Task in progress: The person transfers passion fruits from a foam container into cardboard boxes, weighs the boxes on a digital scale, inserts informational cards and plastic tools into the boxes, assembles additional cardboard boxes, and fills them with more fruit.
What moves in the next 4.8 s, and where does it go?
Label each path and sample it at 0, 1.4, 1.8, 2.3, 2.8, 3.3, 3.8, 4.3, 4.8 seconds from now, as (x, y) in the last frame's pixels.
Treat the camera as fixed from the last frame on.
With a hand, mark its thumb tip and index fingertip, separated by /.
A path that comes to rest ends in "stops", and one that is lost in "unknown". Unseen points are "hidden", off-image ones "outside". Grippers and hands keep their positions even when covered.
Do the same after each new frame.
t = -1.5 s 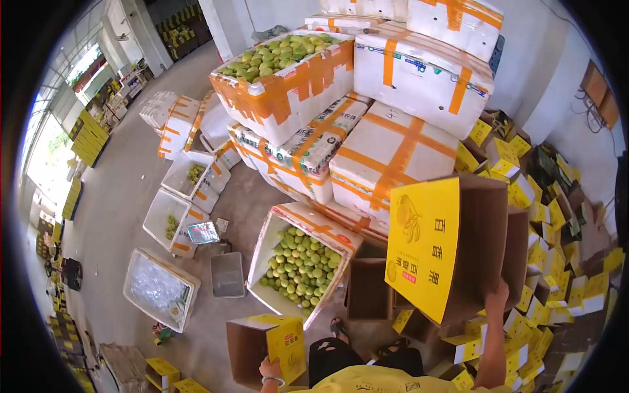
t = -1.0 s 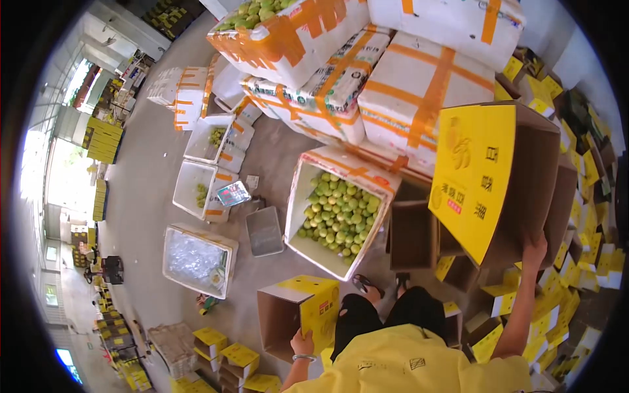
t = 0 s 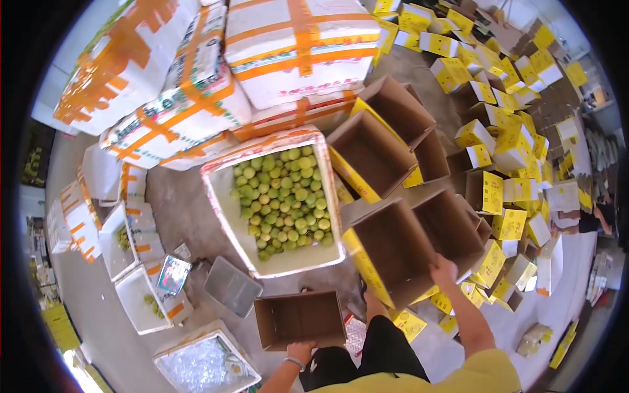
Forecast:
yellow cardboard box: (300, 320) (318, 291) (318, 291) (317, 294) (316, 293) (314, 287) stops
yellow cardboard box: (390, 253) (378, 223) (375, 228) stops
yellow cardboard box: (450, 231) (413, 202) stops
left hand: (310, 349)/(316, 344) (345, 331)/(344, 324) (340, 325)/(340, 320) (314, 314)/(315, 307) (311, 309)/(310, 304) (258, 263)/(251, 258) (261, 266)/(253, 263) (316, 310)/(318, 301) (269, 226)/(258, 214)
right hand: (430, 266)/(435, 256) (401, 225)/(410, 213) (349, 278)/(345, 269) (341, 305)/(336, 300) (339, 301)/(335, 296) (325, 215)/(334, 201) (326, 212)/(329, 196) (305, 219)/(298, 204) (284, 223)/(279, 207)

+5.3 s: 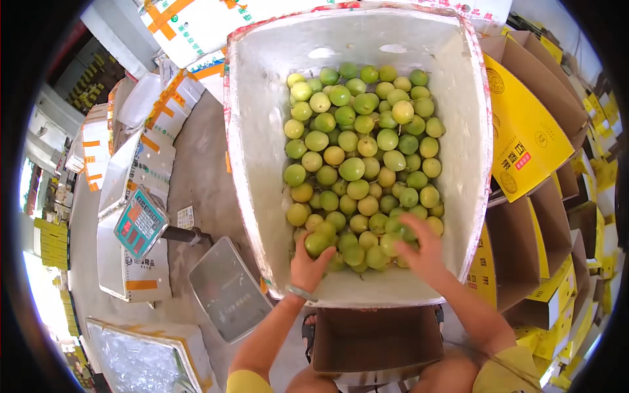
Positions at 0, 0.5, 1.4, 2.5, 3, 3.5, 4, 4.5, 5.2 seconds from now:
handful of passion fruits: hidden (366, 256) (360, 261) (371, 341) (371, 341) (371, 341) (371, 341) hidden hidden
handful of passion fruits: hidden hidden hidden hidden hidden (369, 257) (372, 263) (369, 302) hidden
left hand: (332, 250)/(314, 232) (326, 238)/(319, 224) (332, 231)/(341, 225) (347, 264)/(346, 238) (339, 257)/(337, 236) (348, 235)/(354, 234) (350, 228)/(366, 233) (353, 283)/(365, 272) (355, 214)/(346, 191)
right hand: (396, 248)/(403, 222) (395, 244)/(408, 216) (388, 248)/(382, 221) (397, 255)/(404, 218) (372, 235)/(376, 209) (406, 248)/(425, 231) (402, 238)/(410, 221) (393, 308)/(388, 268) (395, 222)/(391, 196)

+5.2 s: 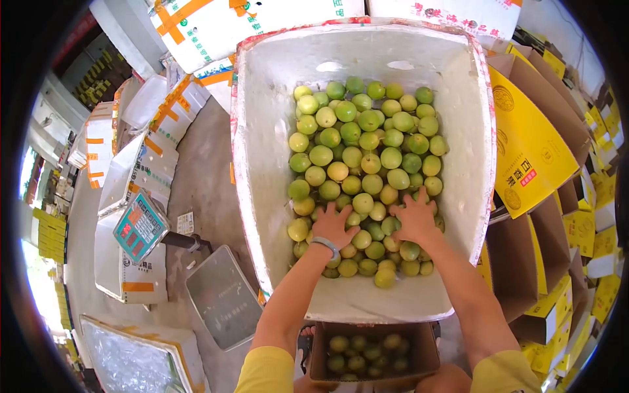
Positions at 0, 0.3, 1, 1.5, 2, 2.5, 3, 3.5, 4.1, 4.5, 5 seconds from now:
handful of passion fruits: hidden hidden hidden hidden hidden (336, 137) (336, 179) (360, 358) hidden hidden hidden
left hand: (356, 230)/(349, 207) (357, 232)/(345, 216) (364, 191)/(348, 184) (377, 178)/(372, 178) (342, 265)/(338, 239) (337, 157)/(324, 132) (337, 179)/(325, 174) (350, 344)/(351, 323) (338, 227)/(325, 193) (342, 226)/(325, 194) (345, 250)/(351, 232)
right hand: (396, 239)/(393, 213) (390, 258)/(384, 238) (392, 164)/(412, 153) (394, 195)/(401, 166) (398, 231)/(402, 189) (347, 149)/(337, 109) (355, 181)/(337, 164) (389, 341)/(370, 321) (329, 162)/(324, 133) (326, 176)/(320, 143) (334, 218)/(329, 192)

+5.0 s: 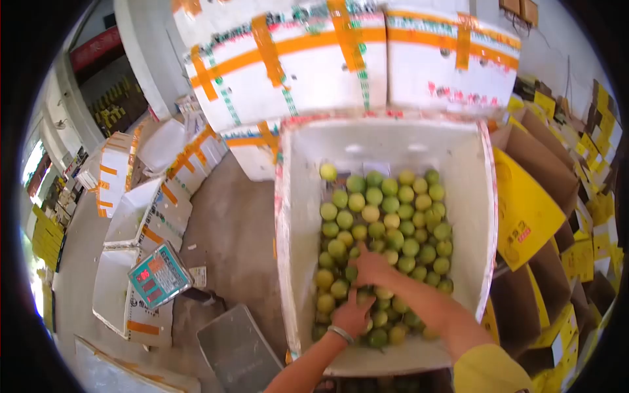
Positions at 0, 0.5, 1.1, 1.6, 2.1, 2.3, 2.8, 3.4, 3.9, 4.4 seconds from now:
yellow cardboard box: (393, 385) (393, 385) (393, 385) (393, 385) (393, 385) (393, 385) (393, 385) (393, 385) outside outside
handful of passion fruits: hidden hidden hidden (374, 293) (405, 283) (403, 328) hidden hidden hidden hidden
green passion fruit: hidden hidden hidden hidden hidden hidden hidden (441, 343) (497, 356) hidden
left hand: (367, 313)/(373, 297) outside/(385, 369) (392, 269)/(391, 248) (376, 284)/(364, 276) (397, 274)/(391, 273) (389, 320)/(389, 315) (377, 297)/(377, 275) outside/(392, 366) outside outside
right hand: (357, 286)/(352, 263) (413, 334)/(409, 299) (405, 274)/(407, 240) (413, 275)/(400, 245) (414, 285)/(411, 260) (418, 333)/(413, 304) (428, 266)/(433, 238) (440, 360)/(433, 332) (494, 374)/(495, 347) (493, 332)/(505, 310)

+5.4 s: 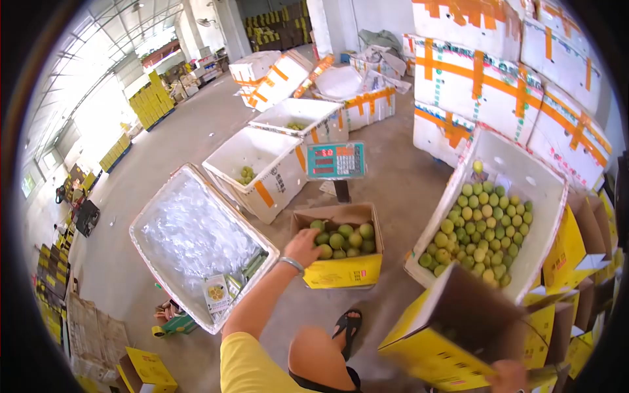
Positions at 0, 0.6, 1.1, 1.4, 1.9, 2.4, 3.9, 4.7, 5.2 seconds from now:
yellow cardboard box: (457, 332) (410, 346) stops
handful of passion fruits: hidden (345, 237) (339, 240) (339, 239) (388, 288) hidden hidden hidden hidden
yellow-green passion fruit: hidden hidden hidden hidden hidden (414, 343) (413, 318) (402, 296) hidden
left hand: (319, 248)/(317, 230) (334, 250)/(335, 232) (328, 246)/(327, 230) (330, 247)/(328, 232) (375, 302)/(377, 296) (355, 260)/(355, 251) (390, 310)/(389, 291) (330, 263)/(325, 259) (327, 290)/(324, 285)
right hand: (490, 374)/(493, 366) (372, 256)/(364, 243) (352, 247)/(346, 240) (351, 253)/(342, 244) (405, 306)/(392, 291) (408, 355)/(411, 339) (400, 321)/(406, 307) (393, 298)/(397, 290) (355, 241)/(348, 233)

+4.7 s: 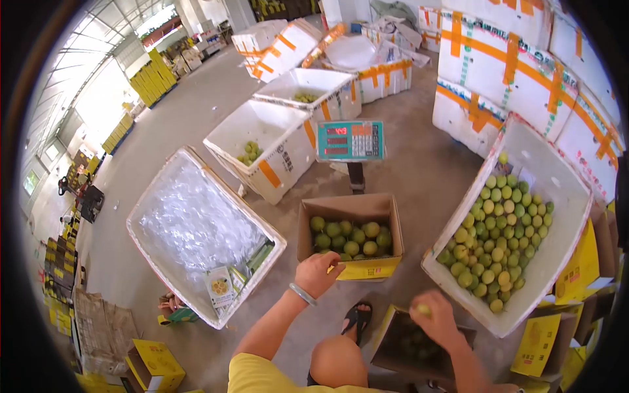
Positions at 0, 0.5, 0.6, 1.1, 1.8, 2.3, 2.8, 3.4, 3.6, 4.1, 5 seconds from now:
yellow cardboard box: (350, 236) (350, 236) (350, 236) (350, 236) (351, 236) (285, 320) hidden hidden hidden hidden hidden
yellow cardboard box: (421, 344) (421, 344) (421, 344) (421, 344) (422, 345) (412, 337) (424, 335) (435, 340) stops
left hand: (344, 268)/(339, 263) (339, 295)/(336, 289) (337, 295)/(334, 289) (335, 297)/(334, 293) (331, 266)/(331, 258) (279, 353)/(274, 352) (300, 362)/(296, 362) (433, 325)/(419, 316) (475, 264)/(474, 252) (481, 234)/(487, 218) (478, 231)/(485, 216)
right hand: (413, 312)/(417, 303) (371, 234)/(363, 223) (372, 233)/(363, 225) (406, 310)/(404, 309) (401, 367)/(406, 344) (425, 376)/(420, 370) (441, 374)/(437, 367) (476, 324)/(474, 316) (516, 252)/(519, 236) (511, 248)/(517, 233) (502, 239)/(509, 219)

